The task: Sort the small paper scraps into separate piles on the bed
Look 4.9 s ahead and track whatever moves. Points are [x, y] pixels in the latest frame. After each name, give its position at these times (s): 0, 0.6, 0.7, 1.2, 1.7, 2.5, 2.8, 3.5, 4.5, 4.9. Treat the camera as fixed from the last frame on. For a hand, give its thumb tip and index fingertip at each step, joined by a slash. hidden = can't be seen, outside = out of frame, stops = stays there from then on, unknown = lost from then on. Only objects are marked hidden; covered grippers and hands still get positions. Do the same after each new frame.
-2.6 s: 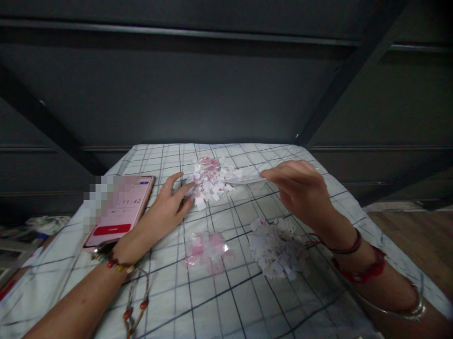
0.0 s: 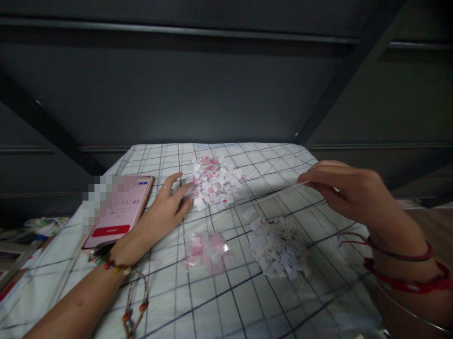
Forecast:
translucent plastic stencil ruler: [277, 193] [259, 196] [258, 202] [259, 208] [258, 192] [250, 197] [247, 206] [251, 200] [254, 207] [263, 206]
small white square paper scrap: hidden hidden hidden hidden hidden hidden [222, 212] [229, 221] hidden hidden
right hand: [307, 182]/[295, 186] [293, 186]/[277, 192] [293, 188]/[278, 196] [298, 196]/[281, 203] [295, 186]/[277, 190] [286, 192]/[266, 196] [284, 198]/[266, 207] [277, 202]/[261, 206] [279, 212]/[267, 216] [291, 201]/[278, 211]

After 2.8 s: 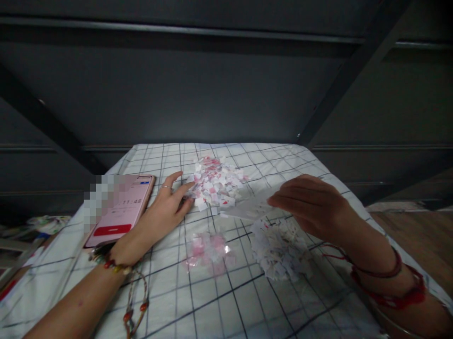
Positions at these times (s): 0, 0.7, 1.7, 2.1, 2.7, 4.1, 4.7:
translucent plastic stencil ruler: [251, 207] [254, 202] [258, 208] [266, 208] [271, 208] [259, 202] [251, 211]
small white square paper scrap: [225, 213] [232, 222] hidden hidden [240, 240] hidden hidden
right hand: [288, 200]/[269, 209] [281, 204]/[265, 208] [283, 214]/[270, 217] [295, 203]/[282, 213] [302, 200]/[289, 213] [295, 194]/[274, 200] [283, 203]/[266, 208]

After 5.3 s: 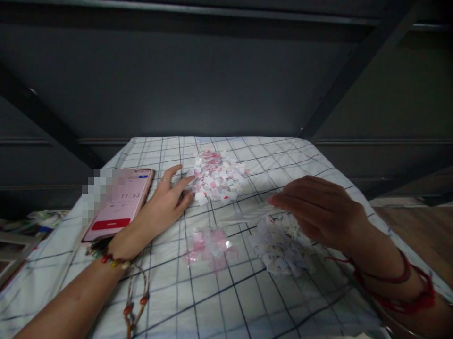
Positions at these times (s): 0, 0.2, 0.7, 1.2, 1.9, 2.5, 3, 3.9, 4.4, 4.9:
translucent plastic stencil ruler: [255, 213] [267, 187] [263, 196] [278, 196] [266, 215] [273, 193] [274, 197] [268, 191] [259, 194] [265, 192]
right hand: [290, 201]/[273, 206] [303, 186]/[284, 187] [306, 192]/[281, 197] [317, 189]/[299, 194] [305, 199]/[288, 207] [312, 187]/[291, 194] [315, 189]/[295, 198] [302, 184]/[286, 189] stops

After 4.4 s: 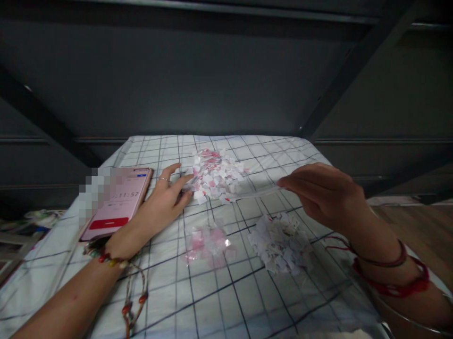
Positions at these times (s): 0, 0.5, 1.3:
translucent plastic stencil ruler: [259, 192] [264, 190] [269, 190]

